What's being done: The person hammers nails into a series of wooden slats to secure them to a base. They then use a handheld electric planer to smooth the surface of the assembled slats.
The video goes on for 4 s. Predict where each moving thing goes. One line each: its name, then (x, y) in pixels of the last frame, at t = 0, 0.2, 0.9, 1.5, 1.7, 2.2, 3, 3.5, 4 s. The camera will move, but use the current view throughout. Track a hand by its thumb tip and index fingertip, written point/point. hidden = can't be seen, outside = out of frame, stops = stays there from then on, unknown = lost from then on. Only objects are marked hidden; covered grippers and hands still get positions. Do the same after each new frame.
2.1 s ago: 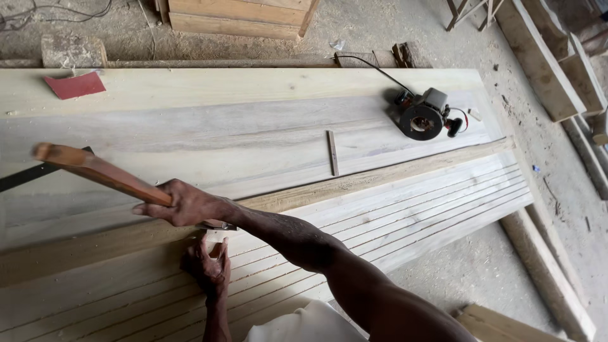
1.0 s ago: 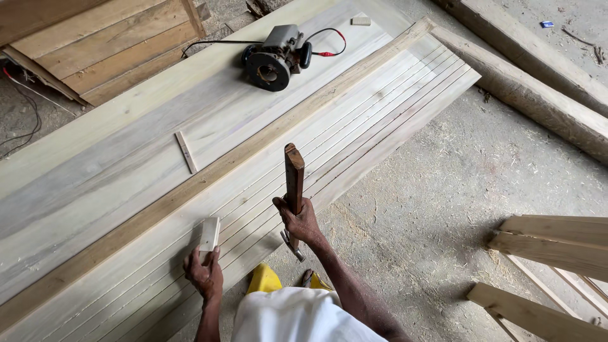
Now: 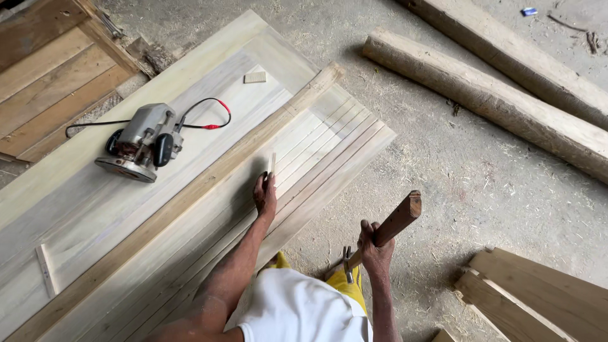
claw hammer with wooden handle: (384, 234) (415, 221) (465, 118) (474, 79) (478, 75) (488, 100) (323, 24) hidden hidden
small pale wooden block: (270, 168) (273, 166) (258, 176) (299, 180) (302, 177) (315, 182) (314, 99) (319, 107) (318, 109)
left hand: (272, 172)/(268, 172) (282, 174)/(265, 173) (270, 173)/(250, 188) (308, 171)/(300, 193) (311, 164)/(301, 187) (326, 184)/(313, 188) (327, 108)/(309, 109) (329, 110)/(314, 115) (330, 111)/(314, 115)
right hand: (363, 223)/(369, 240) (395, 212)/(401, 230) (446, 114)/(454, 127) (462, 80)/(471, 92) (469, 78)/(477, 89) (472, 104)/(485, 110) (315, 47)/(323, 56) unknown

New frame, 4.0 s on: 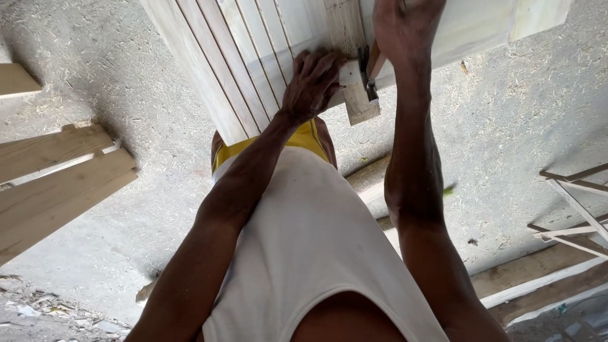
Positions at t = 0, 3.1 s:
small pale wooden block: (350, 73) outside
left hand: (339, 89)/(344, 61) outside

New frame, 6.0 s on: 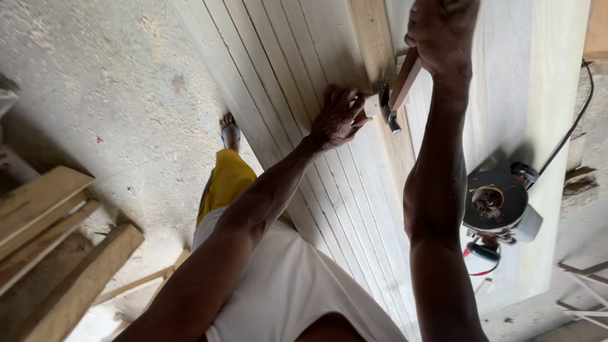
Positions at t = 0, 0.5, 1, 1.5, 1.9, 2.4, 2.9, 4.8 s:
claw hammer with wooden handle: (410, 65) (456, 47) (494, 33) (494, 33) (494, 33) hidden hidden hidden
small pale wooden block: (372, 103) (325, 132) (320, 131) stops
thin wooden spacer stick: hidden (428, 46) (428, 46) (427, 61) (351, 83) (275, 10) (280, 15) outside
long brown wooden slat: (397, 147) (397, 147) (397, 147) (397, 147) (397, 147) (397, 147) hidden outside
left hand: (369, 121)/(365, 95) (302, 126)/(315, 109) (288, 120)/(299, 96) (258, 55)/(265, 21) (228, 2)/outside outside outside outside

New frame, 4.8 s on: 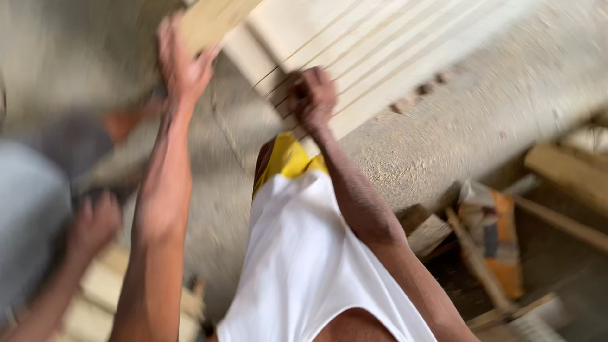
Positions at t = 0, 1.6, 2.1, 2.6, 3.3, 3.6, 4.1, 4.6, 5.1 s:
thin wooden spacer stick: (271, 55) (279, 65) (279, 66) (270, 55) (322, 98) (500, 118) (524, 189) outside outside
long brown wooden slat: (219, 19) (203, 41) (204, 39) (200, 27) outside outside stops
left hand: (218, 47)/(184, 22) (239, 39)/(217, 6) (242, 42)/(222, 8) (235, 44)/outside (201, 29)/outside outside outside outside outside
right hand: (294, 77)/(292, 68) (295, 83)/(296, 81) (291, 85)/(294, 84) (289, 84)/(291, 82) (344, 119)/(343, 115) (494, 134)/(492, 131) (531, 183)/(525, 187) outside outside

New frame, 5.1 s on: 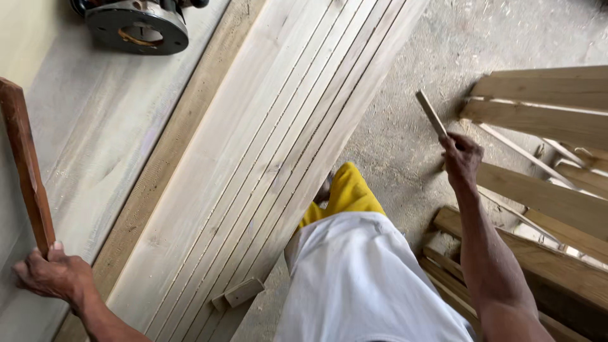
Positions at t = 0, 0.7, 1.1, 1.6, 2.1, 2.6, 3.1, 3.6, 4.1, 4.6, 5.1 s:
claw hammer with wooden handle: (32, 185) (327, 77) (330, 71) (344, 61) stops
thin wooden spacer stick: (433, 117) outside outside outside outside outside outside outside outside outside outside
long brown wooden slat: (169, 150) (169, 150) (169, 150) outside outside outside outside outside outside outside outside
left hand: (57, 248)/(46, 250) (293, 134)/(287, 123) (305, 118)/(294, 112) outside outside outside outside outside outside outside outside
right hand: (444, 136)/(444, 134) outside outside outside outside outside outside outside outside outside (350, 51)/(342, 29)

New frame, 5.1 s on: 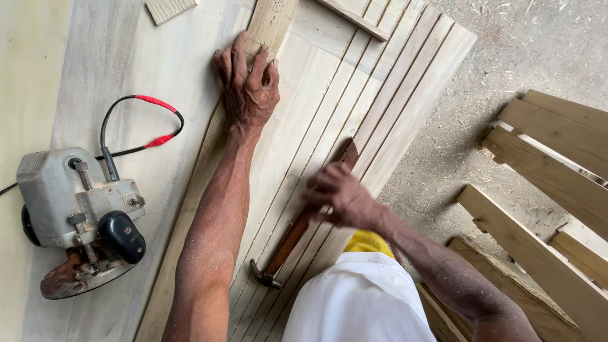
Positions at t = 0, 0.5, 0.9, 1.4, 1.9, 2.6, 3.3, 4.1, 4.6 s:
claw hammer with wooden handle: (304, 219) (348, 212) (352, 19) outside (332, 14) (376, 73) outside outside outside
thin wooden spacer stick: (353, 18) (353, 18) (353, 18) (353, 18) (354, 45) (355, 82) outside outside outside
left hand: (272, 64)/(264, 49) (280, 57)/(272, 41) (279, 58)/(271, 44) (280, 61)/(273, 48) (276, 57)/(270, 45) (307, 72)/(283, 50) outside outside outside
right hand: (313, 209)/(303, 188) (367, 223)/(370, 209) (373, 76)/(383, 39) (364, 60)/(372, 9) (354, 59)/(356, 5) (372, 95)/(375, 98) outside outside outside

